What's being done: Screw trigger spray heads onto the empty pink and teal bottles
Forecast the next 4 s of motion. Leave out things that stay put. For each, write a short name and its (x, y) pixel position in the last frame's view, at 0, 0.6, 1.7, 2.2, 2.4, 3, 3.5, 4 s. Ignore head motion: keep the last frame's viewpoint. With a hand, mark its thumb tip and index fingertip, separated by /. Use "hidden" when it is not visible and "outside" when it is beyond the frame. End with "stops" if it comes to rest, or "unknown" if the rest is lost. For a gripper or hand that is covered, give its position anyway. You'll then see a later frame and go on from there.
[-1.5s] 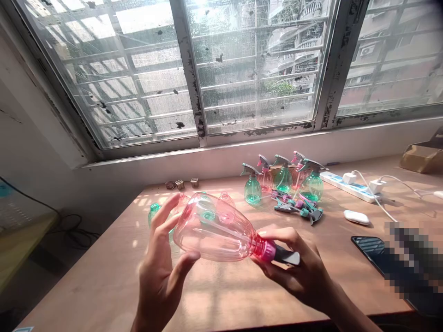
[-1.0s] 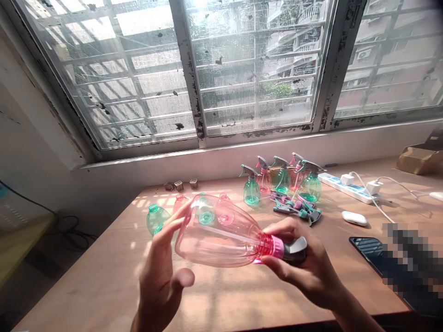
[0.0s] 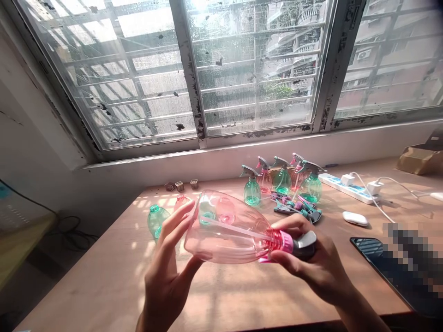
pink spray bottle with grey trigger head: (235, 232) (230, 234) (227, 228) (232, 228) (234, 225) (227, 233) (228, 232) (233, 233)
left hand: (203, 248)/(193, 218) (206, 259)/(188, 221) (202, 243)/(189, 213) (202, 242)/(197, 212) (204, 238)/(199, 210) (203, 253)/(192, 211) (217, 262)/(190, 212) (213, 252)/(191, 220)
right hand: (268, 255)/(272, 238) (263, 260)/(266, 244) (260, 258)/(262, 242) (266, 257)/(272, 240) (264, 248)/(272, 233) (264, 259)/(267, 245) (262, 259)/(268, 244) (268, 252)/(273, 236)

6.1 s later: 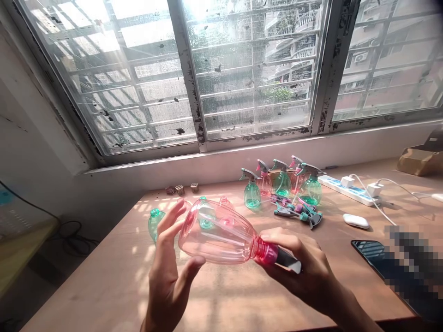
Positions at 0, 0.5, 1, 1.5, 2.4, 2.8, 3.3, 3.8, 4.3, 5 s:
pink spray bottle with grey trigger head: (226, 237) (230, 234) (237, 241) (228, 237) (236, 239) (229, 232) stops
left hand: (199, 251)/(192, 219) (213, 268)/(192, 219) (206, 251)/(191, 227) (204, 258)/(192, 216) (209, 255)/(192, 230) (211, 256)/(194, 216) (217, 259)/(195, 218) (213, 250)/(195, 220) (206, 249)/(194, 219) (206, 257)/(190, 224)
right hand: (263, 258)/(262, 248) (266, 260)/(269, 245) (269, 259)/(273, 242) (266, 263)/(269, 250) (272, 251)/(271, 239) (261, 258)/(263, 244) (259, 253)/(263, 239) (259, 250)/(263, 241) (257, 258)/(260, 241) (259, 256)/(262, 241)

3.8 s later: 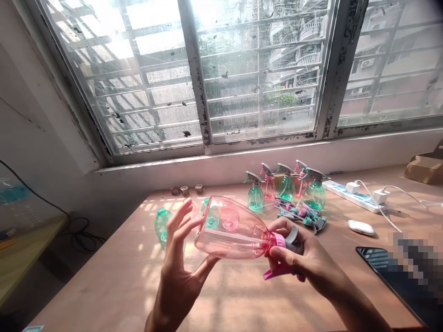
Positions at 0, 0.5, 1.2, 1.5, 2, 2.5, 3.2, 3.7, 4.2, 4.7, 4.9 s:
left hand: (221, 248)/(205, 217) (214, 246)/(203, 217) (215, 253)/(200, 221) (217, 258)/(202, 225) (213, 254)/(201, 221) (209, 252)/(202, 218) (216, 259)/(200, 219) (221, 256)/(203, 222) (219, 249)/(202, 219) (215, 251)/(202, 212) (218, 249)/(203, 214)
right hand: (265, 249)/(268, 241) (263, 257)/(266, 241) (265, 254)/(268, 241) (270, 249)/(271, 241) (270, 253)/(272, 240) (264, 260)/(270, 246) (262, 263)/(266, 248) (273, 251)/(272, 241) (270, 256)/(271, 243) (264, 263)/(266, 252) (267, 259)/(271, 248)

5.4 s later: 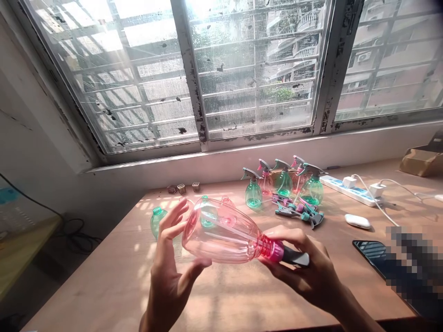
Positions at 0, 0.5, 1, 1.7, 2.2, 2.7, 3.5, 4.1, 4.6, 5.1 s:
pink spray bottle with grey trigger head: (230, 235) (237, 231) (236, 233) (233, 236) (238, 232) (233, 232) (234, 231) (231, 231) (233, 234) (241, 234)
left hand: (207, 256)/(196, 224) (212, 266)/(200, 217) (218, 259)/(197, 219) (215, 269)/(197, 223) (216, 254)/(198, 222) (206, 245)/(201, 221) (214, 247)/(200, 212) (213, 248)/(200, 214) (203, 250)/(199, 225) (217, 260)/(200, 228)
right hand: (263, 258)/(267, 246) (269, 252)/(276, 237) (270, 254)/(276, 238) (267, 261)/(271, 245) (273, 254)/(277, 239) (266, 255)/(270, 243) (266, 253)/(271, 241) (263, 256)/(267, 244) (263, 257)/(267, 242) (271, 252)/(278, 236)

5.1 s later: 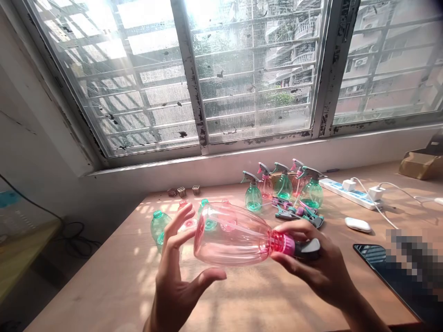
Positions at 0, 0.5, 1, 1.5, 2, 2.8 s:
left hand: (217, 263)/(200, 231) (216, 255)/(204, 227) (212, 254)/(202, 228) (215, 257)/(201, 223) (213, 251)/(202, 224) (214, 252)/(201, 222)
right hand: (270, 256)/(277, 239) (274, 251)/(279, 239) (272, 256)/(276, 240) (265, 258)/(270, 243) (263, 254)/(268, 242) (263, 255)/(266, 241)

